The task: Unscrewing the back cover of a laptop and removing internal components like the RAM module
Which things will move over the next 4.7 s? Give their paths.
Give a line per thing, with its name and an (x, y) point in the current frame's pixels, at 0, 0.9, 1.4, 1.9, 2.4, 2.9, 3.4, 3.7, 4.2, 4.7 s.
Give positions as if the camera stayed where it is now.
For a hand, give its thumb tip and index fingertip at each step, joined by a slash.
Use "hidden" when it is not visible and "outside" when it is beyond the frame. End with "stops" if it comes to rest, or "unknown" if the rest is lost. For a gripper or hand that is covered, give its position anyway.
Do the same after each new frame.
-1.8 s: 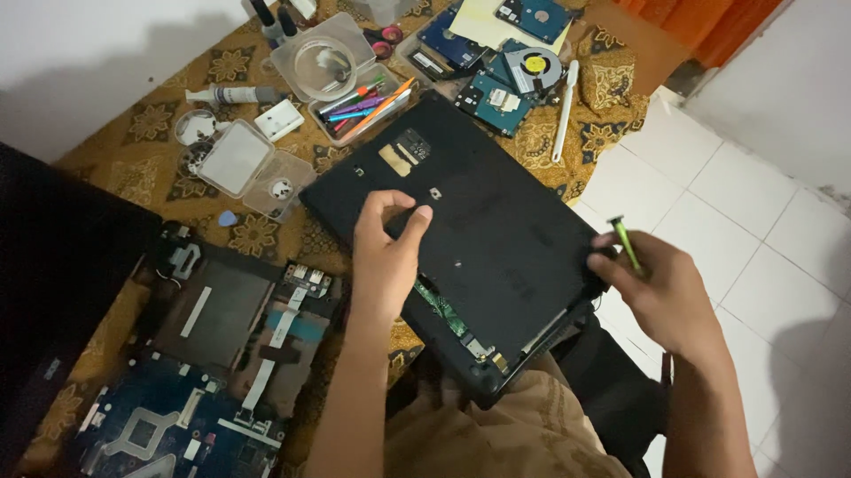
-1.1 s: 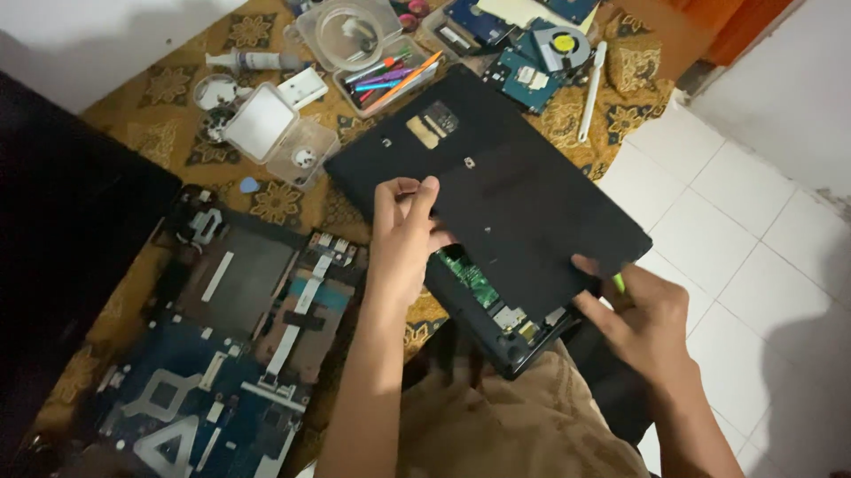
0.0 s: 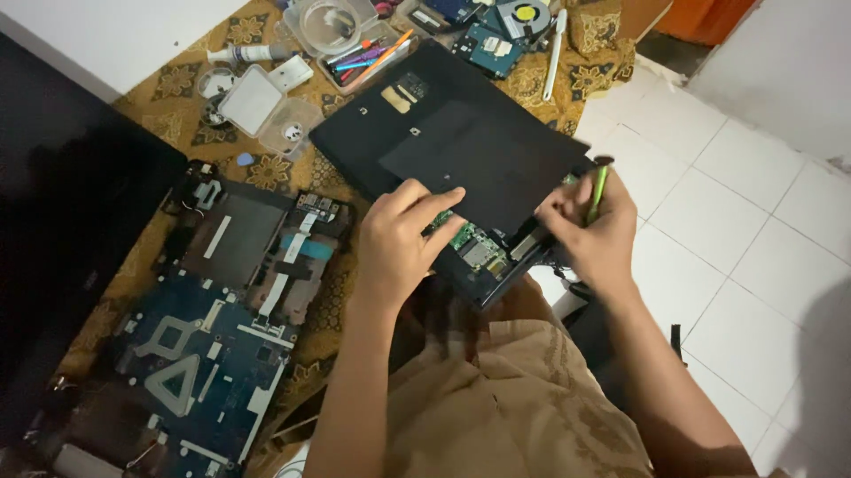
black laptop cover panel: (484, 162) (484, 157) (488, 157) (425, 110) (376, 115) (377, 112) (371, 100) stops
green screwdriver: (597, 193) hidden hidden (550, 211) (623, 191) (621, 182) (550, 100) (512, 92) (511, 95) (507, 104)
left hand: (459, 215)/(463, 195) (459, 207)/(466, 196) (456, 195)/(456, 179) (389, 143)/(383, 127) (365, 170)/(347, 140) (353, 180)/(342, 143) (415, 205)/(424, 159) (438, 188)/(444, 161) (438, 193)/(449, 169) (443, 179)/(448, 164)
right hand: (537, 209)/(572, 202) (494, 235)/(509, 244) (494, 232)/(513, 236) (537, 217)/(553, 244) (606, 186)/(590, 205) (599, 182)/(601, 207) (524, 122)/(542, 121) (487, 127)/(522, 118) (487, 131)/(521, 123) (486, 127)/(516, 124)

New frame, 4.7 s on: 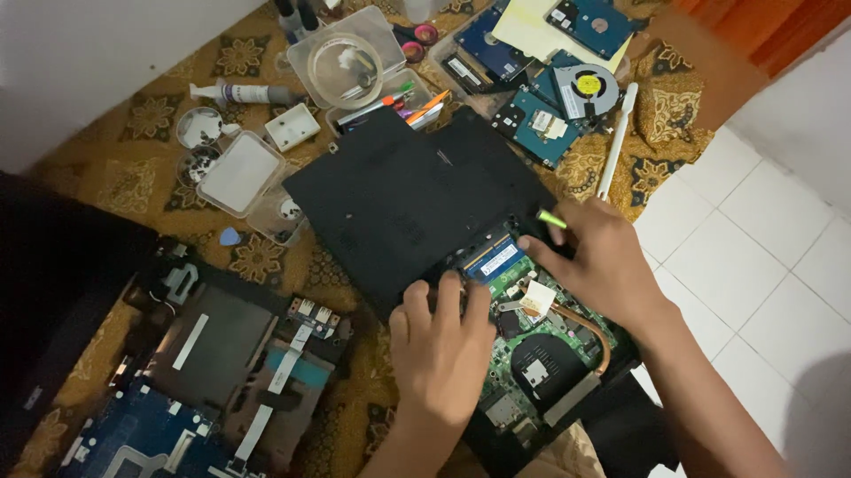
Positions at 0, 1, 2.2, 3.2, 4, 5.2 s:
green screwdriver: (553, 220) (566, 229) (566, 261) stops
left hand: (463, 306)/(472, 293) (472, 298)/(474, 286) (473, 316)/(469, 294) (497, 281)/(484, 269) (496, 281)/(486, 274) (499, 291)/(490, 268)
right hand: (522, 243)/(560, 249) (530, 244)/(524, 234) (540, 270)/(524, 246) (530, 268)/(529, 253) (530, 266)/(528, 252) (552, 272)/(534, 259)

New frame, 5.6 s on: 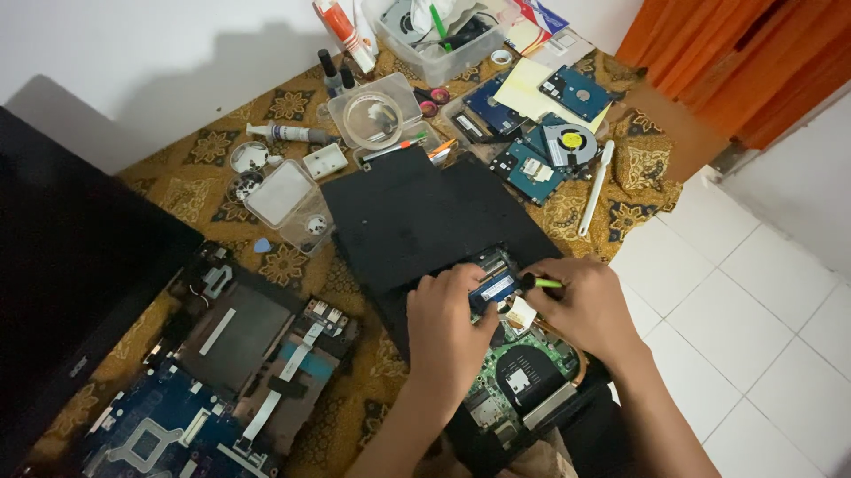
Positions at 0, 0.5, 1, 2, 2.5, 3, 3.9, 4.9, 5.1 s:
green screwdriver: (545, 283) (547, 284) (544, 288) (566, 281) (569, 278) (566, 278) (587, 469) outside (579, 472)
blue RAM module: (495, 288) (495, 287) (494, 286) (480, 311) (471, 332) (483, 401) (474, 432) (455, 453) (447, 453)
left hand: (492, 305)/(482, 282) (486, 306)/(482, 285) (483, 307)/(469, 277) (487, 294)/(487, 302) (431, 338)/(444, 324) (444, 383)/(451, 378) (434, 395)/(448, 392) outside/(397, 407) outside/(386, 388)
right hand: (536, 290)/(523, 281) (537, 292)/(520, 283) (530, 284)/(518, 274) (536, 275)/(529, 259) (540, 270)/(535, 265) (538, 269)/(532, 263) outside/(507, 379) outside/(509, 413) outside/(508, 403)

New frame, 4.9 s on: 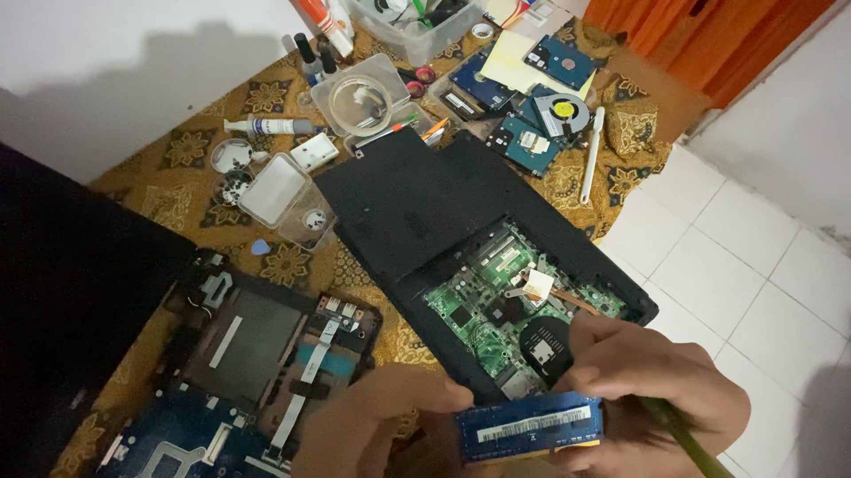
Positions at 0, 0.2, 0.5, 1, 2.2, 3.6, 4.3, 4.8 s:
green screwdriver: (678, 432) (672, 424) (664, 415) (688, 428) (712, 434) hidden (450, 430) (372, 433)
blue RAM module: (529, 426) (527, 426) (533, 426) (526, 418) (541, 422) (407, 469) (394, 438) (331, 458)
open Acer laptop with blue motherboard: (193, 394) (193, 394) (193, 394) (193, 394) (193, 394) (193, 394) (222, 405) (237, 395)
left hand: (428, 476)/(451, 390) outside/(443, 372) (428, 449)/(457, 367) (453, 421)/(450, 422) (471, 418)/(465, 426) outside outside outside
right hand: (564, 457)/(585, 378) (560, 450)/(583, 368) (586, 455)/(575, 365) (604, 402)/(637, 353) (617, 391)/(567, 359) (433, 406)/(451, 428) (413, 422)/(421, 453) (347, 442)/(353, 438)

